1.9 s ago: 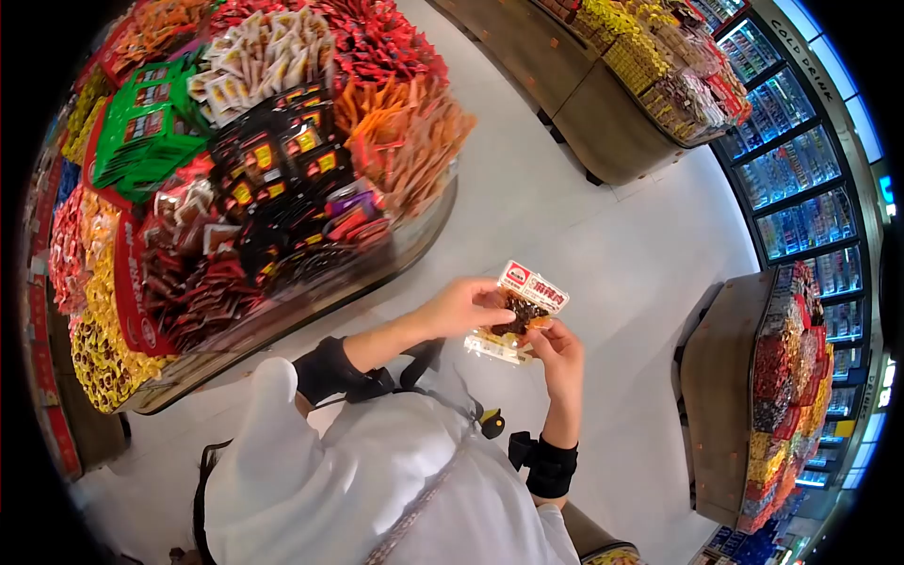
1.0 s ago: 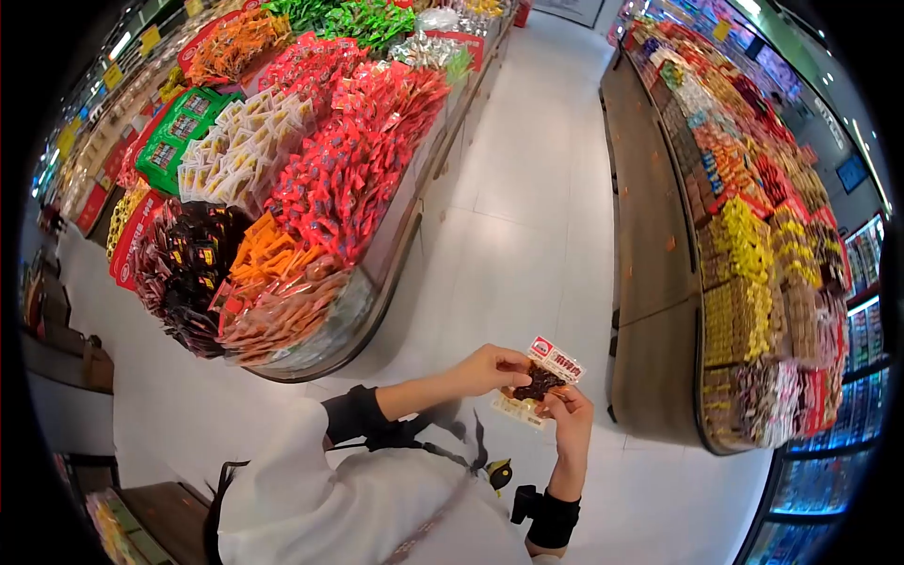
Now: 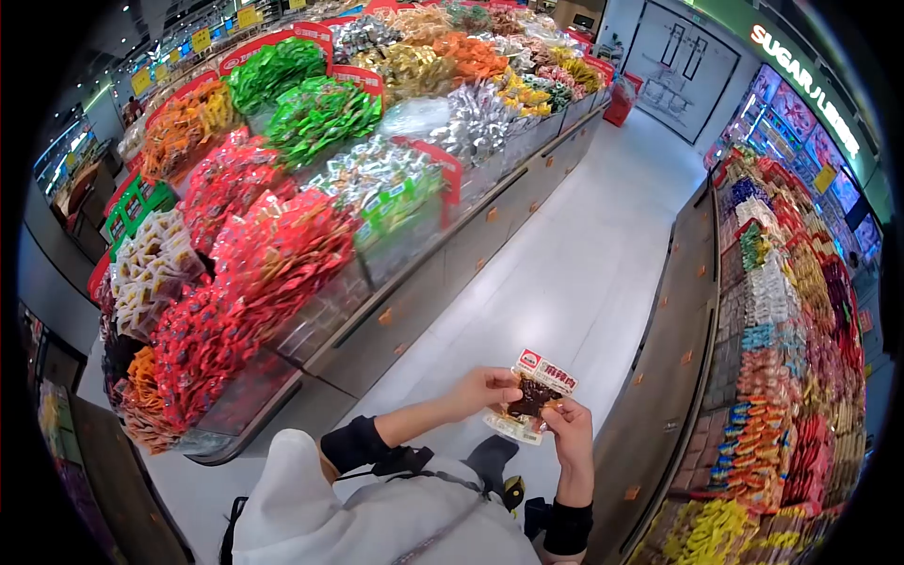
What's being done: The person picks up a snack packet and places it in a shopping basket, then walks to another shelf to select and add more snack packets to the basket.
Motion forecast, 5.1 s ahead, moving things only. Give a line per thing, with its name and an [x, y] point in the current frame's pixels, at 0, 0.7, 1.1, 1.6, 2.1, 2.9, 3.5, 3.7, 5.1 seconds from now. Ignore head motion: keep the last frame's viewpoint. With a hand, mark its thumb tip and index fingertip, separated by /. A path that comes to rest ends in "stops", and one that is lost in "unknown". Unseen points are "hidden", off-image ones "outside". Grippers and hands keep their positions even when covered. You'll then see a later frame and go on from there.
spicy meat snack packet with red and white label: [531, 397] [623, 207] [620, 143] [617, 115] [606, 94] [571, 54] [544, 30] [540, 33] [540, 43]
left hand: [519, 393]/[523, 389] [620, 202]/[619, 205] [618, 139]/[616, 138] [615, 110]/[612, 110] [606, 91]/[601, 92] [573, 55]/[565, 52] [547, 31]/[539, 29] [540, 33]/[534, 31] [540, 46]/[538, 45]
right hand: [543, 410]/[540, 403] [630, 215]/[625, 212] [628, 149]/[625, 148] [622, 117]/[621, 117] [608, 96]/[609, 96] [581, 63]/[578, 63] [549, 47]/[546, 45] [546, 46]/[545, 46] [571, 53]/[567, 49]

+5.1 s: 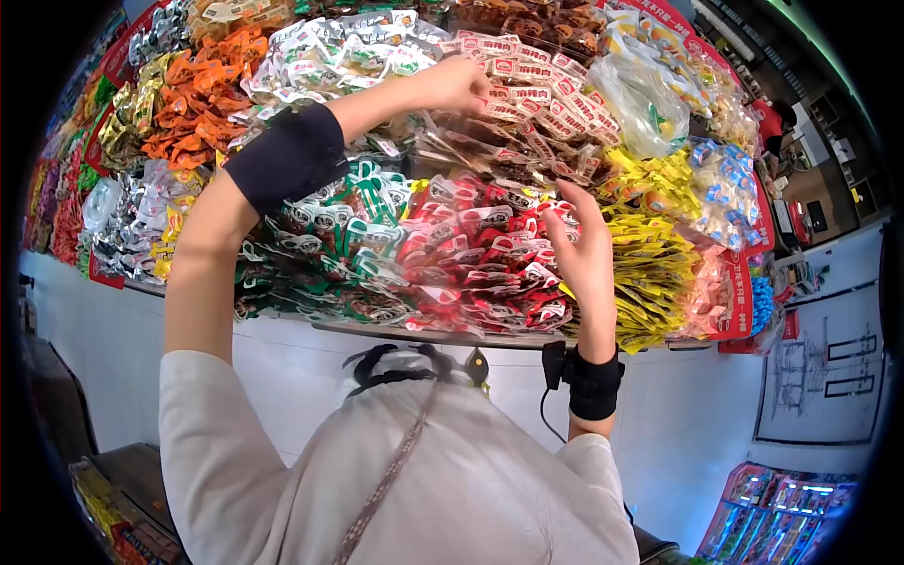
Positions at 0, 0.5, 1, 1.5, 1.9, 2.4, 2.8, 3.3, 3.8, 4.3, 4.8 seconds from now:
left hand: [479, 110]/[483, 102] [499, 132]/[500, 114] [493, 131]/[494, 126] [495, 148]/[500, 134] [466, 150]/[472, 135] [465, 159]/[474, 134] [424, 198]/[422, 133] [394, 267]/[361, 206] [257, 382]/[201, 350] [184, 502]/[152, 493] [152, 502]/[133, 502]
right hand: [552, 213]/[564, 185] [557, 255]/[560, 234] [546, 213]/[549, 195] [534, 183]/[534, 179] [533, 168]/[532, 170] [568, 186]/[572, 176] [612, 270]/[612, 243] [597, 277]/[570, 242] [454, 293]/[422, 258] [210, 415]/[205, 383] [125, 417]/[128, 401]

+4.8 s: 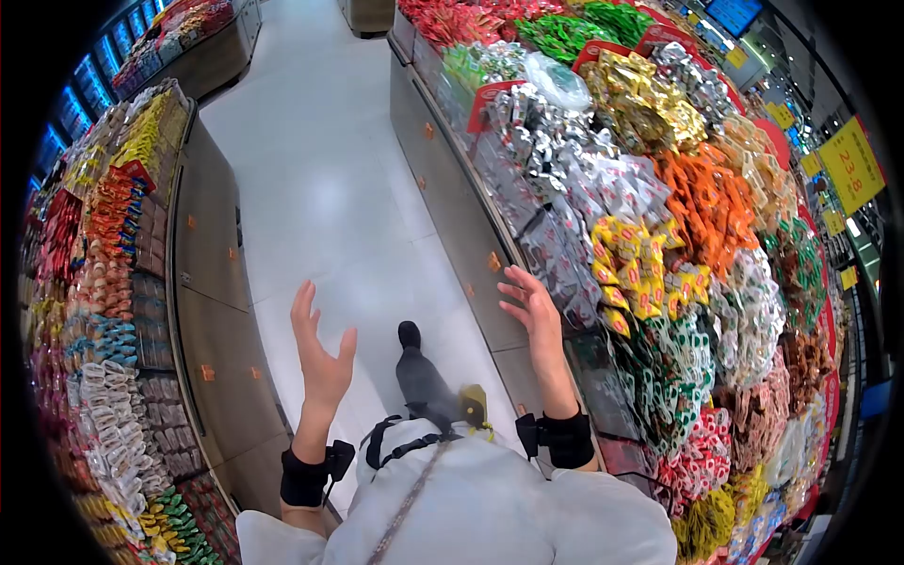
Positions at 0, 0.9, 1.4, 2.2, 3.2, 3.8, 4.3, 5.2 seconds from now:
left hand: [349, 330]/[314, 287] [274, 92]/[262, 78] [280, 21]/[275, 13] outside outside outside outside outside
right hand: [538, 293]/[518, 269] [375, 42]/[371, 49] [355, 2]/[354, 7] outside outside outside outside outside

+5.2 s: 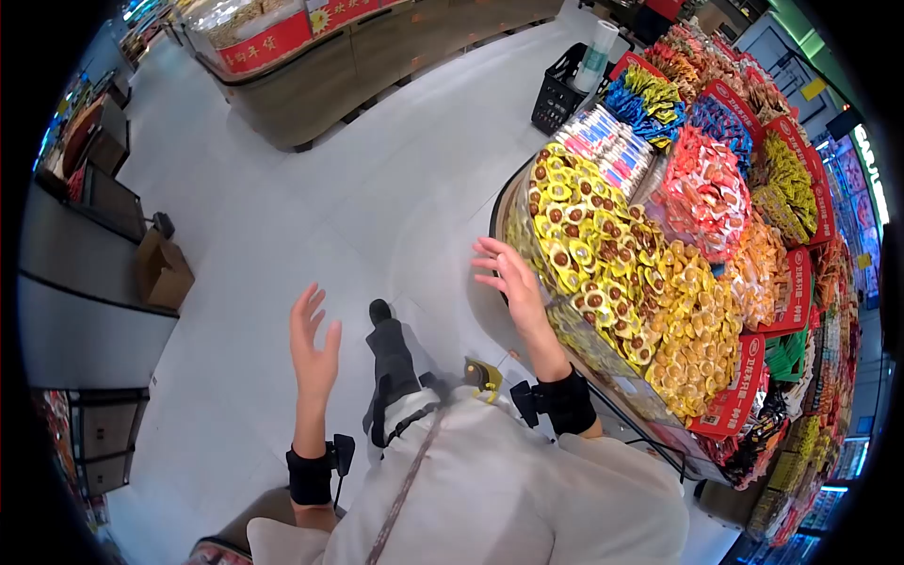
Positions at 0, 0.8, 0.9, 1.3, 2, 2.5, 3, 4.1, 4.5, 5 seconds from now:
left hand: [332, 321]/[312, 286] [383, 37]/[384, 24] [401, 19]/[402, 8] outside outside [558, 2]/[560, 4] [581, 14]/[583, 17] [578, 47]/[580, 49] [574, 57]/[577, 58] [572, 65]/[576, 67]
right hand: [502, 255]/[484, 240] [475, 43]/[472, 48] [485, 31]/[482, 36] [506, 2]/[505, 6] [552, 0]/[553, 6] [597, 20]/[596, 26] [607, 36]/[606, 40] [598, 52]/[597, 56] [594, 60]/[594, 64] [589, 69]/[590, 71]

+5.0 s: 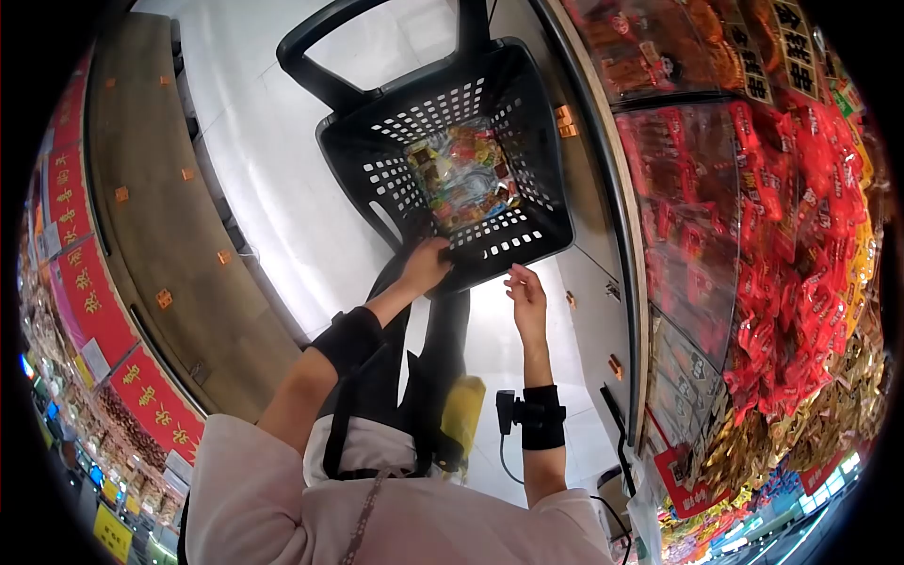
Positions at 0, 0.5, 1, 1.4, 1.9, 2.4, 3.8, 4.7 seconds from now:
brown dried tofu packet with yellow and white label: [421, 158] [421, 158] [421, 158] [421, 158] [419, 150] [427, 152] hidden outside
left hand: [446, 263]/[447, 243] [463, 229]/[461, 211] [465, 199]/[456, 181] [439, 164]/[432, 158] [432, 157]/[421, 150] [436, 143]/[435, 144] outside outside
right hand: [513, 282]/[512, 268] [518, 247]/[516, 237] [536, 212]/[534, 202] [531, 200]/[528, 191] [522, 200]/[521, 191] [519, 215]/[518, 201] outside outside

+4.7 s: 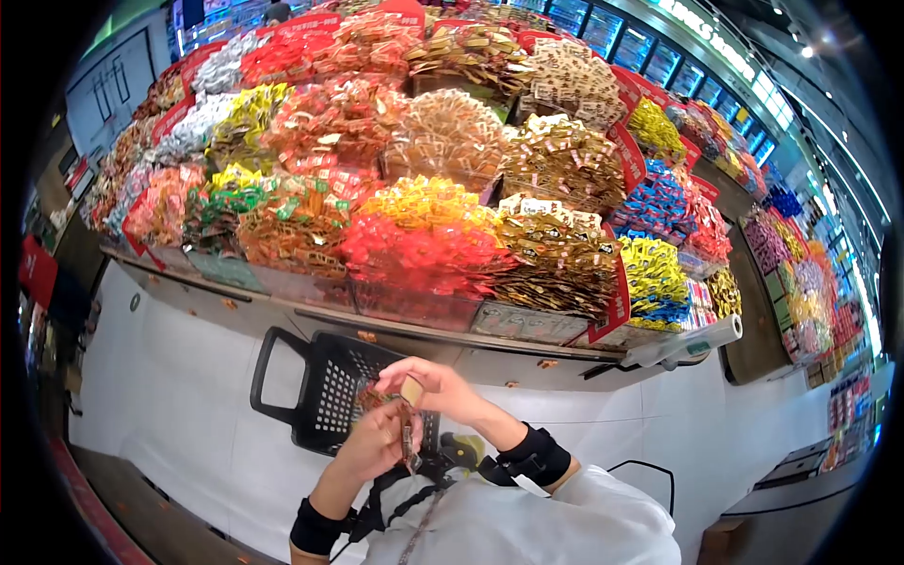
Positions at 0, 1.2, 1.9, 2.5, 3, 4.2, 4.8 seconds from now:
brown dried tofu packet with yellow and white label: [408, 421] [558, 330] [627, 317] [600, 247] [553, 196] [505, 21] [510, 41]
left hand: [394, 422]/[412, 414] [528, 351]/[531, 341] [595, 336]/[597, 330] [574, 272]/[571, 257] [540, 211]/[533, 205] [501, 20]/[497, 10] [503, 42]/[503, 38]
right hand: [406, 404]/[386, 375] [577, 316]/[571, 326] [640, 304]/[632, 311] [612, 241]/[610, 250] [558, 196]/[562, 206] [532, 57]/[529, 51] [522, 59]/[520, 62]

